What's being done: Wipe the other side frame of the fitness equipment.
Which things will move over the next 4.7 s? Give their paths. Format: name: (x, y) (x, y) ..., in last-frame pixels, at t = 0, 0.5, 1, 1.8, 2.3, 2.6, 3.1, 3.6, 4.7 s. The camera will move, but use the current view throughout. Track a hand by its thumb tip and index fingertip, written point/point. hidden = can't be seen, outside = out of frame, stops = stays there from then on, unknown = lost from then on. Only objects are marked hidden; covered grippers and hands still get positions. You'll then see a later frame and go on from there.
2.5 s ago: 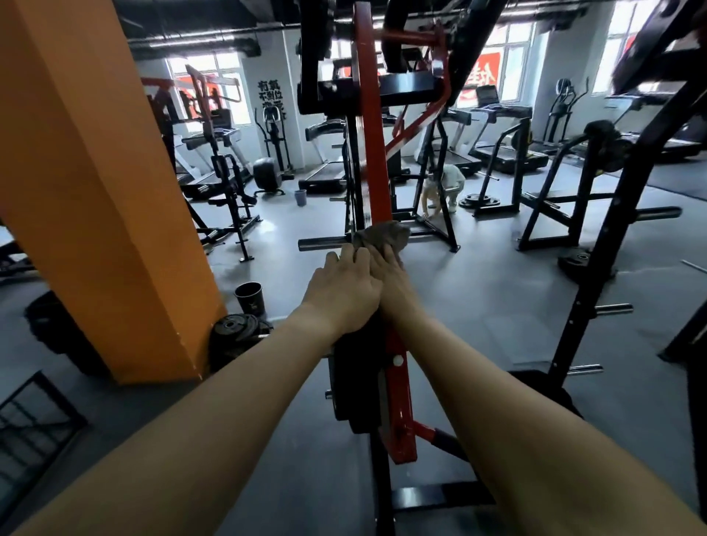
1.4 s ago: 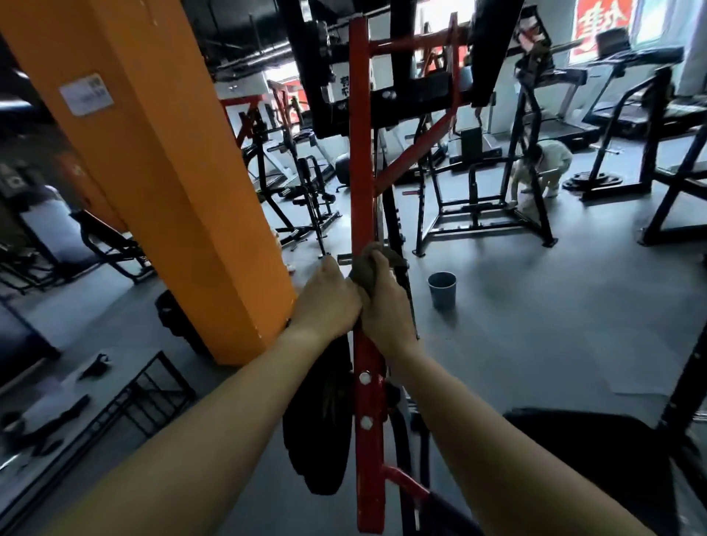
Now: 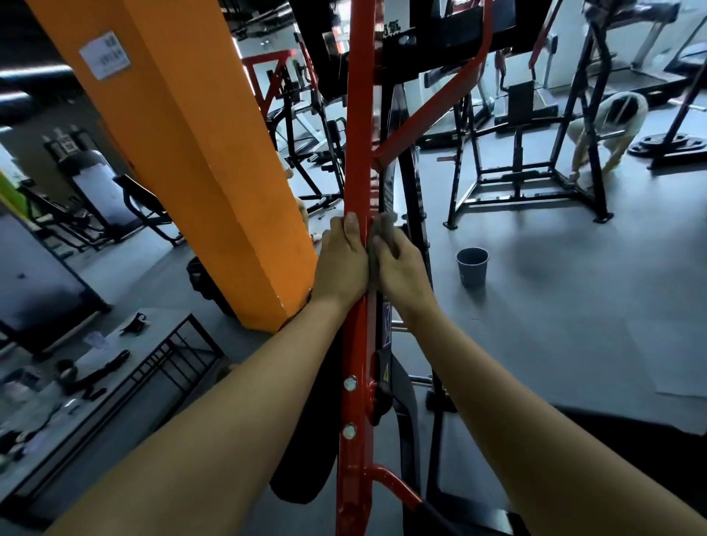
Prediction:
gray-brown cleaning cloth: (382, 235) (380, 216) (371, 207) (402, 130) (404, 140) (412, 119) (395, 128) (420, 109) (461, 57)
left hand: (351, 214)/(360, 223) (348, 215)/(361, 230) (354, 232)/(355, 233) (357, 111)/(353, 126) (354, 112)/(349, 129) (353, 112)/(349, 127) (355, 115)/(348, 127) (354, 115)/(352, 132) (426, 83)/(414, 74)
right hand: (375, 237)/(361, 233) (376, 215)/(362, 226) (375, 225)/(363, 223) (395, 164)/(385, 143) (401, 158)/(395, 153) (389, 161)/(386, 144) (391, 123)/(396, 141) (412, 116)/(422, 94) (466, 72)/(449, 74)

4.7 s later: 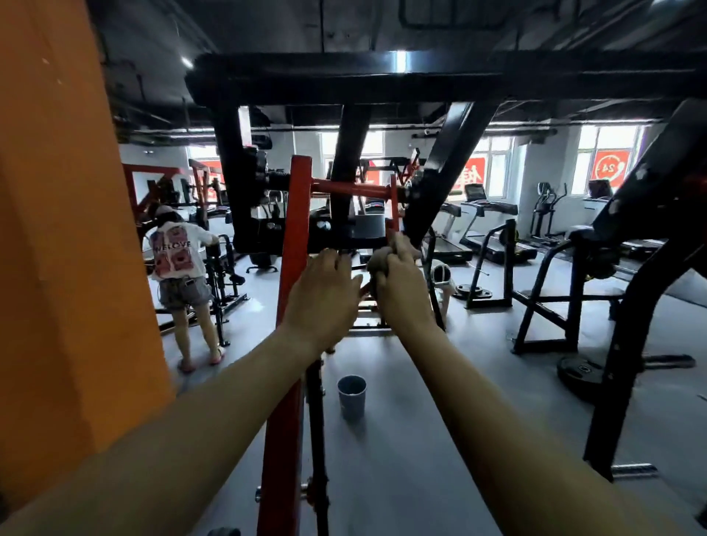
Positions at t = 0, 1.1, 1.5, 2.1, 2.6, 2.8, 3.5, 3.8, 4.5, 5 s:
gray-brown cleaning cloth: (380, 263) (406, 260) (398, 245) (385, 224) (386, 221) (386, 215) (389, 221) (411, 185) (411, 184) (414, 193)
left hand: (356, 281)/(343, 270) (385, 274)/(390, 288) unknown
right hand: (385, 275)/(370, 273) (394, 260)/(382, 263) unknown

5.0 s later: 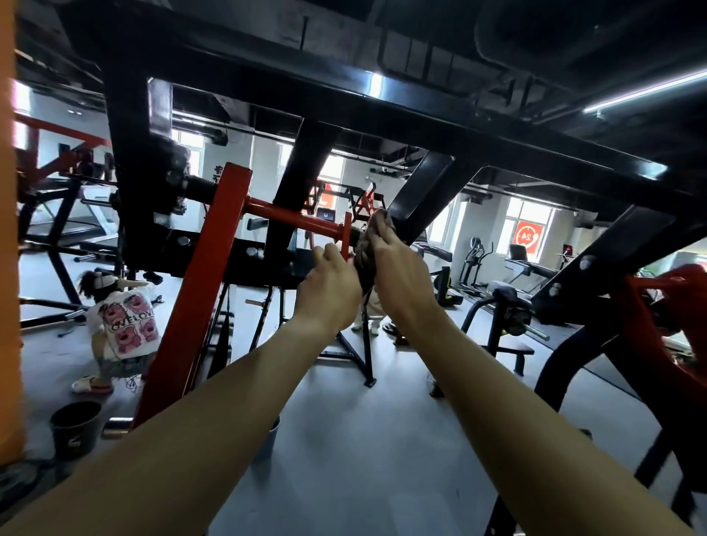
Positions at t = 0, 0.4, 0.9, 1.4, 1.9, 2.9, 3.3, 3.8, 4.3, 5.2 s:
gray-brown cleaning cloth: (370, 239) (370, 239) (371, 244) (345, 216) (335, 223) (442, 173) (477, 81) (362, 67) (310, 42) outside
left hand: (347, 267)/(328, 251) (349, 267)/(332, 249) (350, 259)/(329, 249) (350, 281)/(333, 248) (348, 271)/(332, 245) (410, 201)/(402, 195) (386, 111)/(371, 80) (278, 125)/(284, 79) (238, 117)/(218, 29) (116, 105)/(83, 22)
right hand: (370, 259)/(373, 225) (365, 266)/(372, 228) (364, 273)/(368, 235) (339, 240)/(333, 228) (333, 226)/(338, 218) (461, 172)/(453, 149) (488, 71)/(468, 58) (355, 66)/(355, 62) (272, 39)/(287, 49) (120, 18)/(136, 1)

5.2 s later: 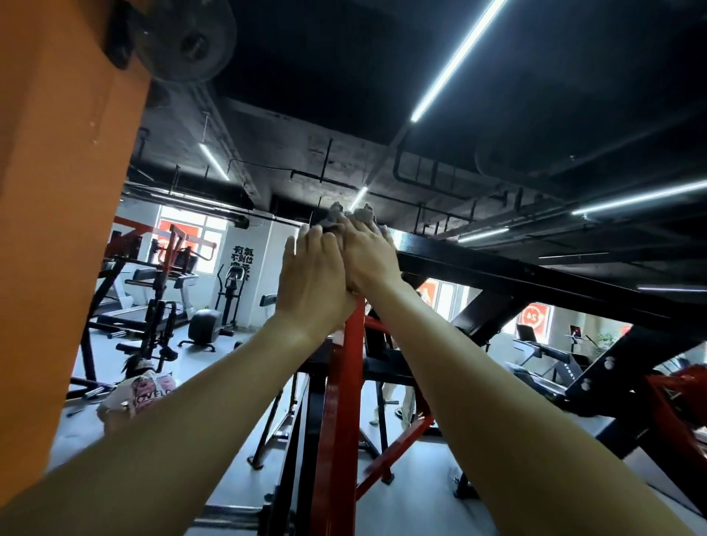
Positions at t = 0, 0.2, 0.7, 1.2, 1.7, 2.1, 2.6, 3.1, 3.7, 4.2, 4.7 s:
gray-brown cleaning cloth: (351, 217) (357, 222) (459, 245) (551, 271) (597, 285) (618, 288) (632, 289) (681, 303) (624, 287) (559, 274) (594, 290)
left hand: (341, 283)/(329, 242) (346, 281)/(339, 244) (449, 283)/(438, 248) (522, 311)/(518, 275) (564, 317)/(565, 287) (581, 318)/(580, 287) (617, 318)/(607, 302) (652, 343)/(657, 324) (615, 317)/(604, 303) (534, 309)/(543, 287) (578, 327)/(588, 323)
right hand: (336, 232)/(334, 216) (352, 236)/(346, 222) (456, 252)/(449, 243) (558, 279)/(541, 278) (598, 293)/(586, 283) (619, 295)/(600, 289) (632, 296)/(612, 290) (674, 309)/(660, 301) (611, 297)/(595, 289) (555, 295)/(547, 276) (599, 315)/(594, 294)

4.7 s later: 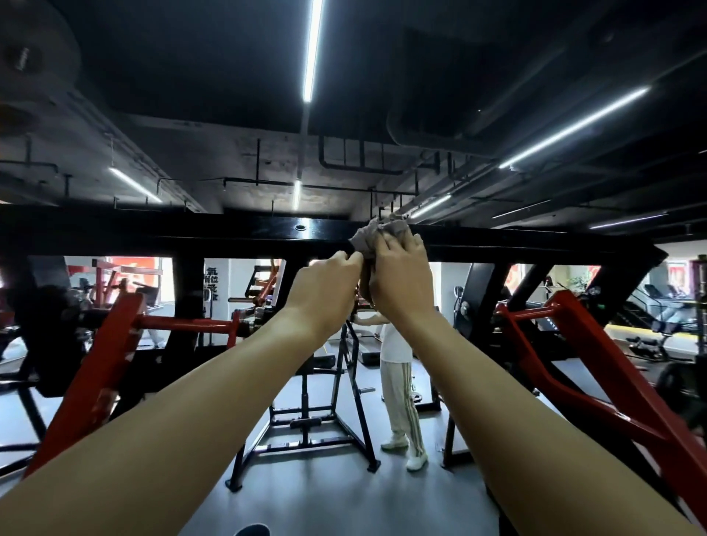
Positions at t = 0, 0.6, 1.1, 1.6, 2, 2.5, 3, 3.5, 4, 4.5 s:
gray-brown cleaning cloth: (378, 234) (505, 240) (505, 236) (501, 257) (485, 266) (483, 274) (491, 258) (480, 231) (428, 232) (306, 316)
left hand: (347, 279)/(356, 271) (452, 276)/(462, 259) (460, 279)/(468, 257) (459, 287)/(468, 244) (452, 306)/(461, 244) (448, 296)/(466, 245) (460, 296)/(467, 243) (459, 280)/(471, 247) (399, 287)/(411, 263) (291, 336)/(298, 309)
right hand: (382, 261)/(385, 239) (505, 264)/(503, 245) (495, 246)/(491, 235) (496, 278)/(495, 263) (478, 286)/(476, 276) (484, 288)/(478, 283) (500, 252)/(497, 253) (478, 240)/(465, 228) (415, 251)/(407, 234) (318, 305)/(310, 303)

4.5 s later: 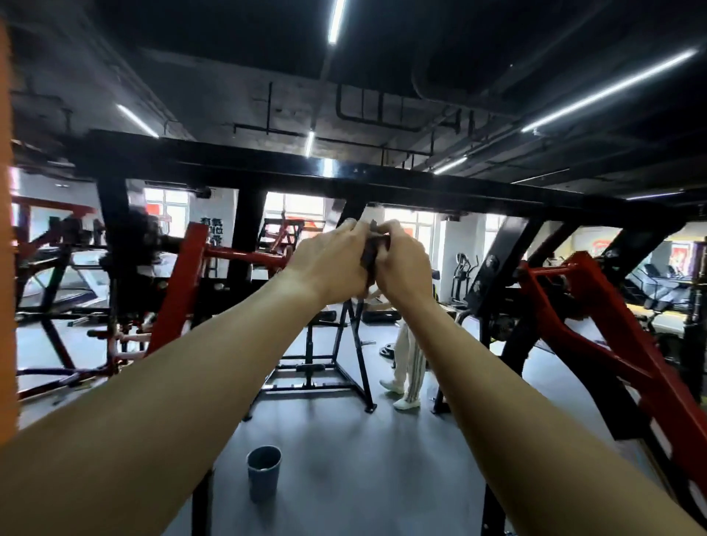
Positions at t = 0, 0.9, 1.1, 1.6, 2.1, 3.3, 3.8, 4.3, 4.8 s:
gray-brown cleaning cloth: (373, 248) (242, 383) (198, 374) outside outside outside outside (39, 403) (148, 361)
left hand: (365, 262)/(369, 240) (215, 339)/(231, 356) (163, 325)/(186, 352) (346, 491)/(327, 507) unknown
right hand: (382, 240)/(373, 238) (254, 328)/(262, 346) (225, 305)/(214, 341) (491, 520)/(447, 485) outside outside outside (60, 386)/(72, 372) (151, 362)/(159, 352)

